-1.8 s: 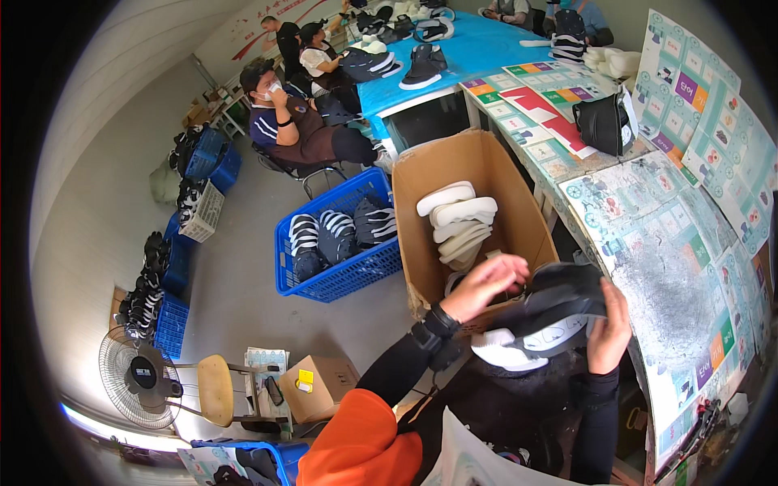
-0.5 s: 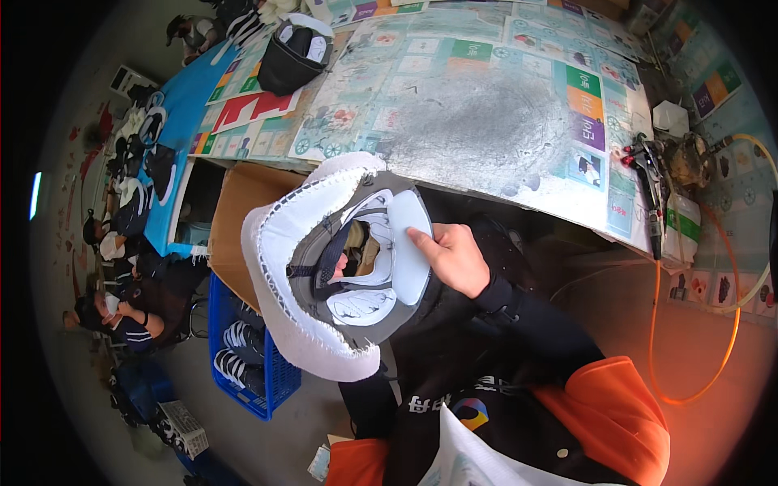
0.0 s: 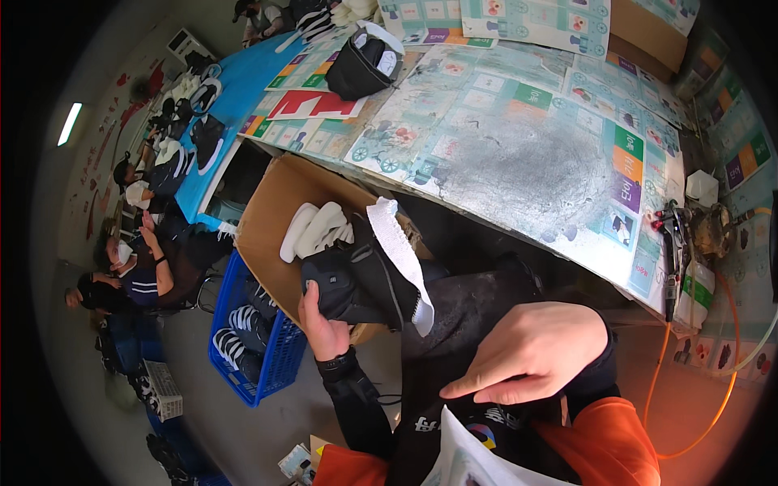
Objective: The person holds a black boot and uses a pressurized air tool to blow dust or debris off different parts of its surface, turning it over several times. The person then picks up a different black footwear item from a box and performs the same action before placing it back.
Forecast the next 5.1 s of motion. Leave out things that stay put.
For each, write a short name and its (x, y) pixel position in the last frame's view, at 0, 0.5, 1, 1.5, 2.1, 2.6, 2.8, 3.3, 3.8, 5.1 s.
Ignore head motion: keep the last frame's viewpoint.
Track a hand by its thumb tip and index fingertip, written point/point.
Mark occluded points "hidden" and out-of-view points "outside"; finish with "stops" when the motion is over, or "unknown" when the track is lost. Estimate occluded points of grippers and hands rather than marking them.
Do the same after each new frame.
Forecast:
black shoe upper with white lining: (367, 273) (343, 279) (346, 282) (349, 280) (347, 283) (343, 286) (354, 281) (349, 286) (427, 208) (464, 157)
black and red air spray gun with hoses: (671, 243) (671, 243) (671, 243) (671, 243) (671, 243) (671, 243) (671, 243) (671, 243) (671, 243) (655, 220)
left hand: (307, 284)/(316, 266) (286, 303)/(296, 290) (289, 303)/(297, 291) (298, 298)/(305, 285) (297, 303)/(305, 291) (293, 303)/(303, 291) (302, 302)/(307, 291) (300, 303)/(310, 290) (354, 220)/(370, 211) (411, 112)/(430, 121)
right hand: (490, 391)/(449, 382) (533, 254)/(524, 147) (491, 219)/(552, 193) (539, 217)/(494, 296) (421, 304)/(433, 204) (435, 287)/(438, 173) (449, 337)/(449, 190) (614, 222)/(535, 163) (469, 241)/(469, 238) (643, 244)/(665, 227)

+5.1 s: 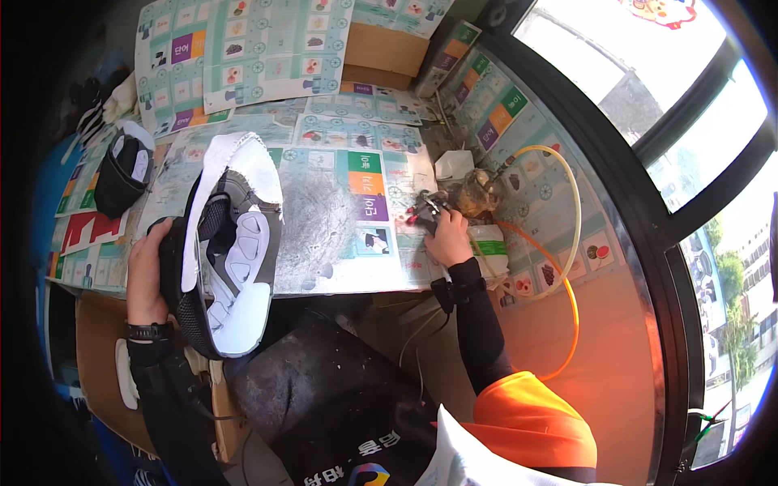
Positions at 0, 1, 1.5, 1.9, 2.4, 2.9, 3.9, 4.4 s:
black shoe upper with white lining: (225, 243) (252, 188) (258, 188) (267, 191) (272, 195) (271, 198) (256, 189) (256, 185)
black and red air spray gun with hoses: (430, 213) (379, 222) (393, 211) (373, 225) (357, 230) (356, 250) (347, 224) (355, 221)
left hand: (170, 218)/(189, 220) (229, 145)/(225, 149) (229, 149)/(225, 153) (238, 150)/(232, 161) (236, 157)/(233, 170) (235, 161)/(234, 169) (217, 163)/(225, 160) (216, 169)/(220, 161)
right hand: (429, 237)/(445, 213) (367, 234)/(359, 235) (378, 230)/(371, 226) (364, 235)/(363, 233) (352, 250)/(351, 238) (359, 264)/(351, 248) (350, 239)/(332, 228) (360, 233)/(347, 224)

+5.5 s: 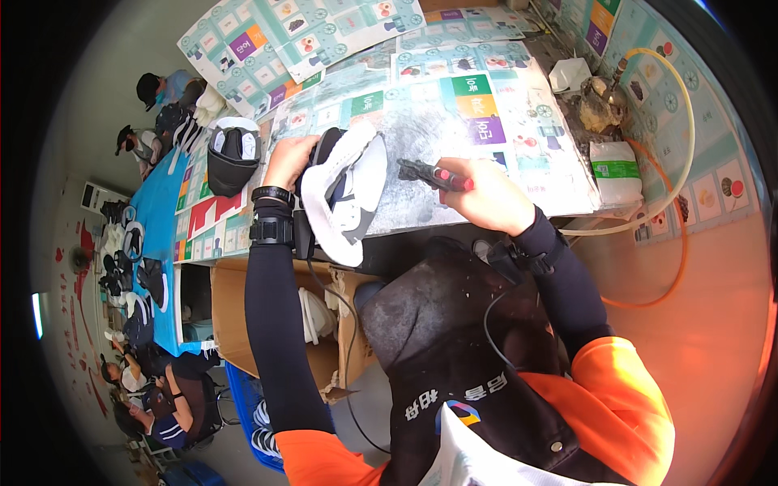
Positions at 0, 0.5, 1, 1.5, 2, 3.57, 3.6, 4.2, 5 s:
black shoe upper with white lining: (343, 192) (346, 176) (355, 173) (351, 184) (347, 186) (341, 176) (332, 183) (299, 174) (354, 142)
black and red air spray gun with hoses: (434, 176) (406, 147) (417, 145) (412, 159) (397, 190) (519, 156) (519, 153) (517, 148) (425, 164)
left hand: (319, 133)/(321, 142) (307, 133)/(318, 139) (317, 122)/(319, 134) (311, 131)/(308, 145) (305, 139)/(309, 153) (358, 126)/(344, 128) (367, 128)/(355, 129) (268, 170)/(264, 168) (386, 105)/(377, 96)
right hand: (456, 191)/(442, 181) (425, 159)/(421, 158) (432, 158)/(430, 152) (432, 170)/(425, 171) (421, 204)/(419, 209) (511, 177)/(496, 163) (525, 171)/(509, 157) (533, 167)/(518, 146) (444, 175)/(441, 172)

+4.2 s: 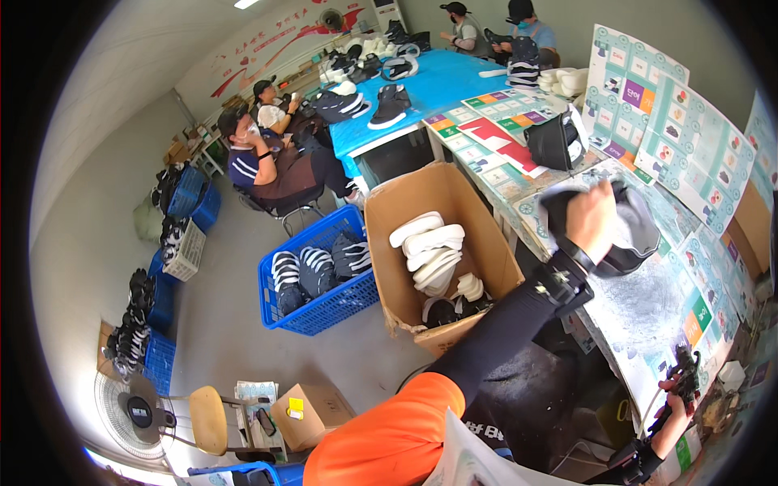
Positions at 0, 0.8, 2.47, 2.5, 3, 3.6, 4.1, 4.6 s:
black shoe upper with white lining: (614, 228) (645, 256) (688, 264) (688, 265) (678, 261) (667, 246) (663, 248) (662, 250)
black and red air spray gun with hoses: (683, 377) (672, 331) (678, 354) (677, 354) (675, 355) (684, 354) (685, 336) (673, 339)
left hand: (606, 200)/(602, 192) (678, 265)/(678, 252) (691, 307)/(701, 297) (691, 307)/(701, 297) (679, 302)/(697, 287) (654, 287)/(669, 265) (648, 281)/(661, 262) (644, 282)/(658, 261)
right hand: (675, 396)/(684, 376) (659, 343)/(658, 339) (672, 370)/(672, 364) (671, 370)/(670, 364) (666, 371)/(665, 363) (666, 369)/(668, 362) (672, 350)/(671, 343) (658, 354)/(655, 348)

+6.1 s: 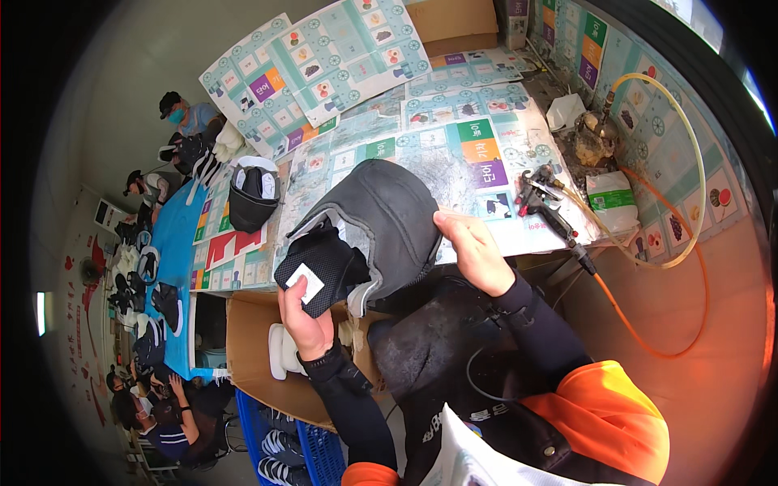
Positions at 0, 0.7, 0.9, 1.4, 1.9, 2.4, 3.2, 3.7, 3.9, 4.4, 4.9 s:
black shoe upper with white lining: (367, 233) (365, 227) (372, 207) (373, 192) (384, 188) (378, 191) (375, 193) (385, 192) (385, 191) (378, 193) (368, 185)
black and red air spray gun with hoses: (542, 204) (542, 204) (542, 204) (528, 190) (532, 193) (474, 225) (450, 227) (457, 236) (464, 235) (467, 238) (503, 226)
left hand: (293, 280)/(294, 254) (297, 250)/(310, 239) (312, 223)/(322, 217) (336, 182)/(333, 170) (394, 194)/(368, 172) (382, 179)/(356, 166) (375, 180)/(349, 168) (369, 182)/(343, 163) (369, 185)/(344, 163) (365, 170)/(322, 152) (323, 155)/(311, 160)
right hand: (434, 217)/(428, 226) (410, 264)/(419, 221) (408, 241)/(423, 223) (539, 215)/(542, 184) (549, 218)/(544, 193) (493, 232)/(486, 218) (462, 243)/(456, 236) (455, 260)/(452, 251) (461, 255)/(458, 248) (468, 258)/(462, 250) (492, 258)/(486, 243)

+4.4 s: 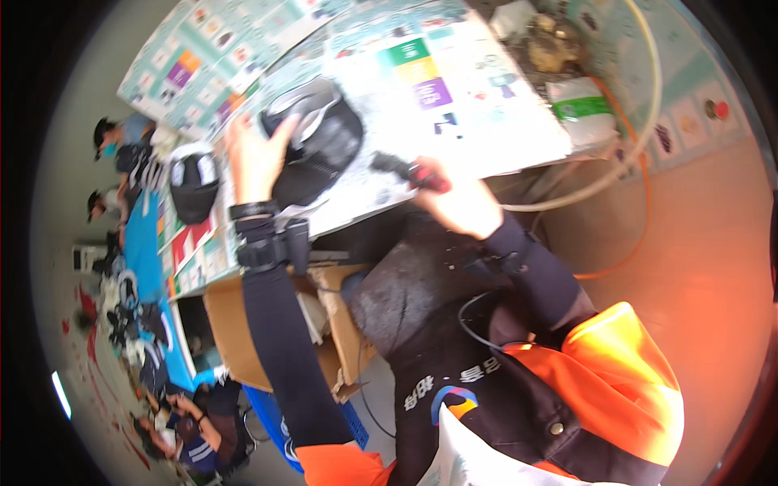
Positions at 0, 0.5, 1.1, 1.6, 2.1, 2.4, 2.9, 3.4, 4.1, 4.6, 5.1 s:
black shoe upper with white lining: (314, 140) (302, 134) (315, 141) (308, 146) (303, 152) (303, 140) (306, 156) (303, 153) (317, 278) (308, 321) (303, 318)
black and red air spray gun with hoses: (410, 171) (447, 151) (432, 191) (434, 182) (428, 192) (427, 201) (422, 176) (433, 184) (502, 81) (507, 90) (507, 90)
left hand: (292, 120)/(244, 114) (245, 117)/(236, 126) (265, 125)/(266, 129) (248, 130)/(254, 123) (258, 129)/(267, 114) (250, 128)/(267, 111) (264, 135)/(284, 122) (261, 133)/(282, 117) (250, 259)/(257, 257) (273, 339)/(277, 324) (279, 350)/(276, 335)
right hand: (424, 193)/(417, 184) (450, 189)/(440, 172) (441, 220)/(436, 206) (448, 209)/(444, 195) (448, 218)/(439, 200) (449, 221)/(435, 205) (442, 202)/(438, 187) (459, 203)/(449, 193) (490, 74)/(487, 51) (467, 129)/(460, 117) (474, 130)/(468, 119)

